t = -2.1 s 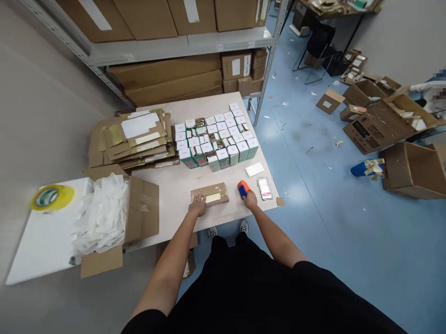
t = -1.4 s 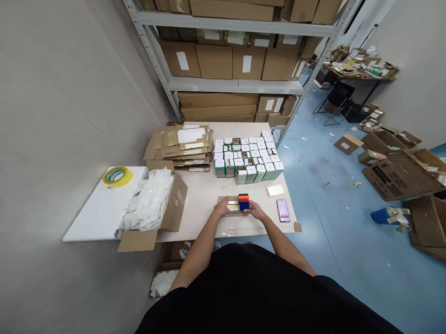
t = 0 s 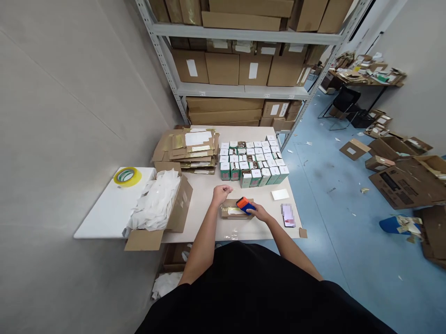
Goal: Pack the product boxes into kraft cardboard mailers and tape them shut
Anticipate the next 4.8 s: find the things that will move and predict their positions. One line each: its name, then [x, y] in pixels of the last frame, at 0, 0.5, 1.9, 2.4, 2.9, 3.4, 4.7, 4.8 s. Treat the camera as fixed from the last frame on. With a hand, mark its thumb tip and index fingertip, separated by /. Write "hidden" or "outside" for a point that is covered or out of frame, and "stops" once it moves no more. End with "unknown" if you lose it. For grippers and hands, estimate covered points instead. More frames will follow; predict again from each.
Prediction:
small kraft cardboard box: [235, 210] [235, 210] [235, 210] [238, 209] [238, 208] [221, 206] [253, 208] [253, 208]
orange and blue tape dispenser: [245, 205] [244, 205] [240, 206] [244, 205] [270, 206] [235, 202] [279, 214] [274, 213]
left hand: [232, 189]/[232, 190] [213, 193]/[213, 194] [223, 208]/[221, 208] [225, 206]/[225, 205] [226, 205]/[227, 206] [206, 203]/[208, 205] [246, 202]/[243, 199] [246, 202]/[244, 199]
right hand: [246, 209]/[245, 205] [246, 208]/[247, 206] [240, 205]/[245, 207] [242, 204]/[252, 203] [267, 206]/[276, 205] [232, 200]/[243, 201] [275, 210]/[284, 213] unknown

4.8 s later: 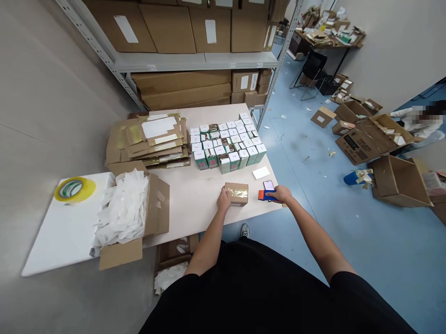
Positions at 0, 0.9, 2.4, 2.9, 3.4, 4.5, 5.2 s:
small kraft cardboard box: [236, 194] [214, 197] [225, 195] hidden hidden [220, 195] [221, 194]
orange and blue tape dispenser: [257, 193] [216, 194] [249, 194] [217, 192] [234, 190] [252, 195] [255, 197]
left hand: [228, 189]/[226, 186] [203, 194]/[201, 193] [213, 192]/[210, 193] unknown

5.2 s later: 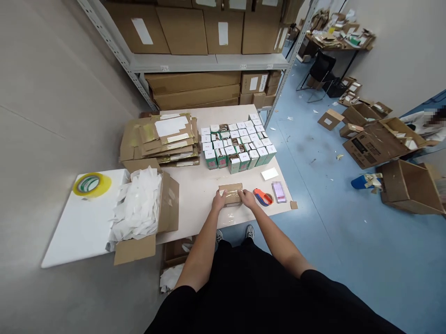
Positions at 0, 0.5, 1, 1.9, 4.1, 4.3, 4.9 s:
small kraft cardboard box: [231, 194] [224, 186] stops
white shipping label: hidden hidden hidden hidden [253, 177] [247, 172] [230, 174]
left hand: [226, 190]/[222, 191] [225, 203]/[221, 191] [230, 180]/[230, 171] [261, 176]/[259, 177] [251, 174]/[247, 178] [243, 173]/[239, 176] [228, 179]/[224, 179]
right hand: [238, 191]/[238, 194] [233, 196]/[234, 192] [244, 181]/[245, 171] [269, 181]/[268, 175] [265, 170]/[264, 171] [267, 169]/[267, 169] [235, 182]/[234, 182]

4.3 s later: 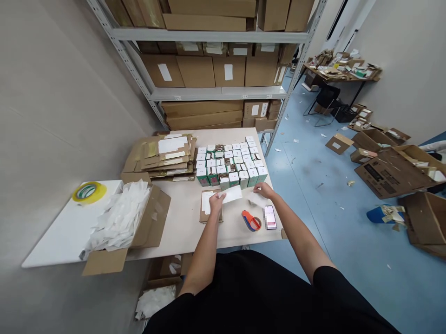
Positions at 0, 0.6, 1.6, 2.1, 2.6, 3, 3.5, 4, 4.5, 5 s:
white shipping label: [231, 194] [213, 194] [187, 193] [196, 205] [191, 191] [176, 191] [178, 191] stops
left hand: [226, 194]/[224, 197] [208, 200]/[207, 199] [184, 201]/[187, 201] [192, 210]/[193, 209] [182, 195]/[187, 190] [183, 194]/[184, 189] [184, 196]/[186, 190] stops
right hand: [255, 192]/[255, 192] [215, 203]/[216, 202] [196, 205]/[199, 206] [204, 197]/[209, 193] [199, 197]/[205, 198] [194, 199]/[197, 197] [194, 199]/[197, 200] stops

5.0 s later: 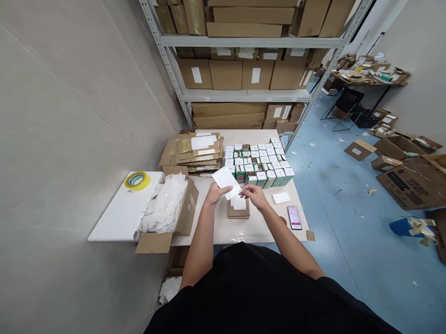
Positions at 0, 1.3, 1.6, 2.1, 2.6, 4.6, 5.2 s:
white shipping label: [226, 182] [242, 183] [251, 190] [253, 187] [242, 189] outside [109, 321]
left hand: [233, 187]/[231, 183] [247, 192]/[245, 187] [249, 192]/[249, 190] [251, 195]/[249, 191] [240, 194]/[242, 196] outside [114, 323]/[120, 318]
right hand: [241, 191]/[242, 192] [247, 189]/[247, 191] [252, 192]/[251, 194] [257, 195]/[256, 198] [244, 194]/[245, 193] [158, 276]/[159, 274] [143, 283]/[146, 280]

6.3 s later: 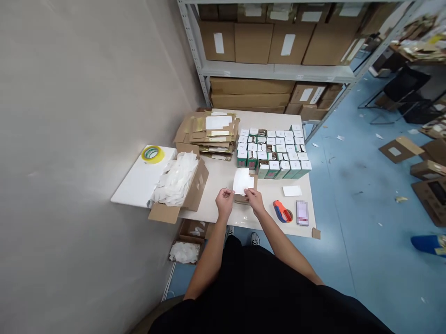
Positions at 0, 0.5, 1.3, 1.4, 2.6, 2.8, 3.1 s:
small kraft cardboard box: [245, 192] [245, 192] [245, 192] [245, 192] [244, 187] [238, 184] [231, 183]
white shipping label: [241, 181] [250, 190] [250, 192] [251, 191] [248, 190] [239, 186] hidden
left hand: [233, 192]/[229, 194] [243, 197]/[243, 197] [244, 200]/[246, 200] [244, 200]/[246, 200] [248, 196]/[249, 188] [240, 191]/[240, 183] [227, 188]/[227, 182]
right hand: [244, 190]/[243, 192] [255, 198]/[259, 198] [256, 201]/[258, 199] [255, 201]/[259, 199] [250, 200]/[250, 196] [243, 197]/[242, 193] [238, 195]/[241, 190]

